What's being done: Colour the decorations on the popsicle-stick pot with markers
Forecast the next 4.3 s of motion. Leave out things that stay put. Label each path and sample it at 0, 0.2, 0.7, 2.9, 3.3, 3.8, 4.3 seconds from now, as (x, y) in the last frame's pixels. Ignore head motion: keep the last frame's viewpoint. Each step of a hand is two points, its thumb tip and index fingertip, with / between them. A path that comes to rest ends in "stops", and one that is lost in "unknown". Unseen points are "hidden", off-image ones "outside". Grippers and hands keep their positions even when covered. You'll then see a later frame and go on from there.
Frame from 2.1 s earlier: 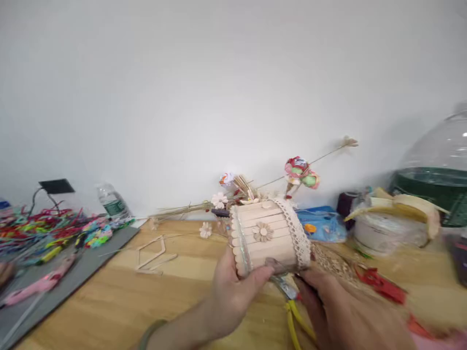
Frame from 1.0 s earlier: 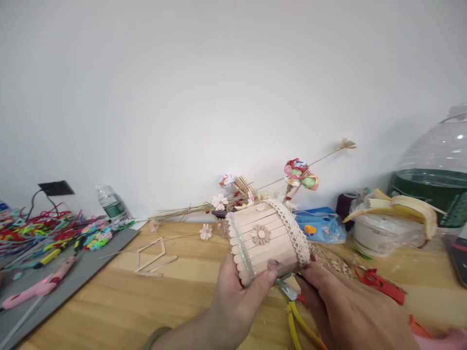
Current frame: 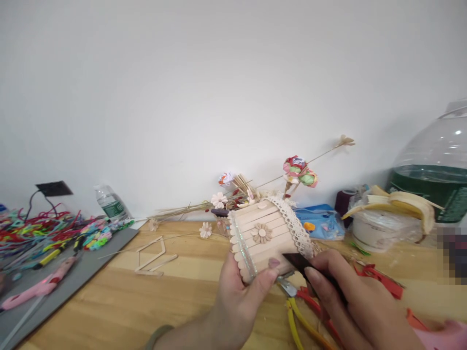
popsicle-stick pot with lace trim: (269, 240) (268, 239) (268, 241) (257, 238) (271, 244) (277, 249) (274, 252)
black utility knife: (315, 272) (315, 276) (314, 279) (316, 288) (322, 290) (364, 318) (352, 298)
left hand: (272, 264)/(266, 234) (275, 267)/(270, 238) (275, 266)/(268, 237) (271, 287)/(278, 271) (283, 278)/(285, 251) (284, 278)/(279, 246) (279, 278)/(276, 252)
right hand: (307, 271)/(310, 283) (300, 273)/(306, 281) (300, 273)/(308, 278) (296, 272)/(290, 276) (302, 273)/(297, 281) (330, 272)/(325, 275) (314, 255)/(308, 252)

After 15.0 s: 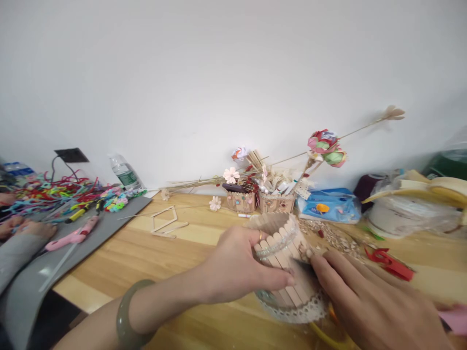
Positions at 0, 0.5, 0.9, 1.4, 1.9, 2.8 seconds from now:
popsicle-stick pot with lace trim: (287, 266) (270, 238) (262, 229) (282, 225) (294, 235) (287, 270)
black utility knife: (372, 292) (335, 275) (321, 269) (323, 253) (358, 256) (323, 282)
left hand: (294, 283)/(291, 268) (287, 264)/(267, 270) (279, 251)/(276, 262) (292, 243)/(287, 246) (300, 250)/(296, 245) (294, 275)/(298, 258)
right hand: (344, 281)/(313, 260) (299, 261)/(298, 271) (308, 255)/(297, 254) (310, 238)/(304, 240) (327, 227)/(326, 230) (324, 275)/(298, 259)

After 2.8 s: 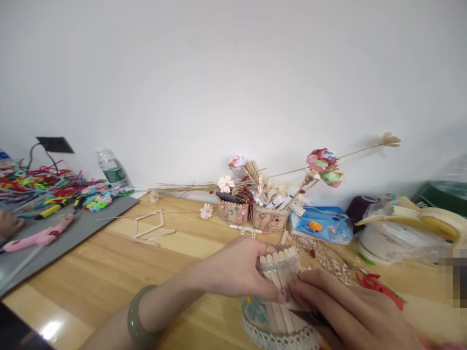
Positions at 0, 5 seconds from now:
popsicle-stick pot with lace trim: (279, 299) (237, 274)
black utility knife: (317, 319) (374, 270)
left hand: (287, 307)/(291, 285) (243, 311)/(252, 275)
right hand: (319, 312)/(291, 287) outside

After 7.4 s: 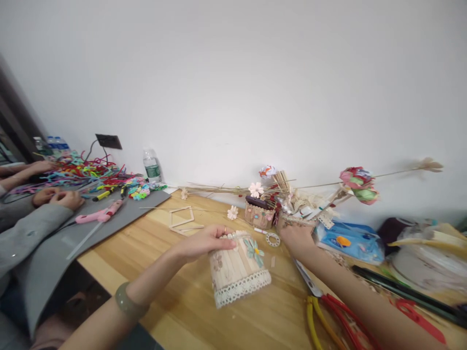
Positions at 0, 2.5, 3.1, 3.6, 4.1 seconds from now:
popsicle-stick pot with lace trim: (238, 268) (257, 276) (291, 304) (297, 304) (297, 301)
white marker with pink tip: hidden outside (363, 277) (360, 290) (361, 288)
white marker cap: hidden (277, 305) (277, 256) (282, 258) (283, 260)
left hand: (240, 247)/(242, 250) (282, 315)/(271, 301) (283, 256)/(275, 276) stops
right hand: (280, 239)/(279, 230) (393, 301)/(359, 303) (304, 257)/(324, 271) (307, 254)/(327, 275) (304, 259)/(325, 285)

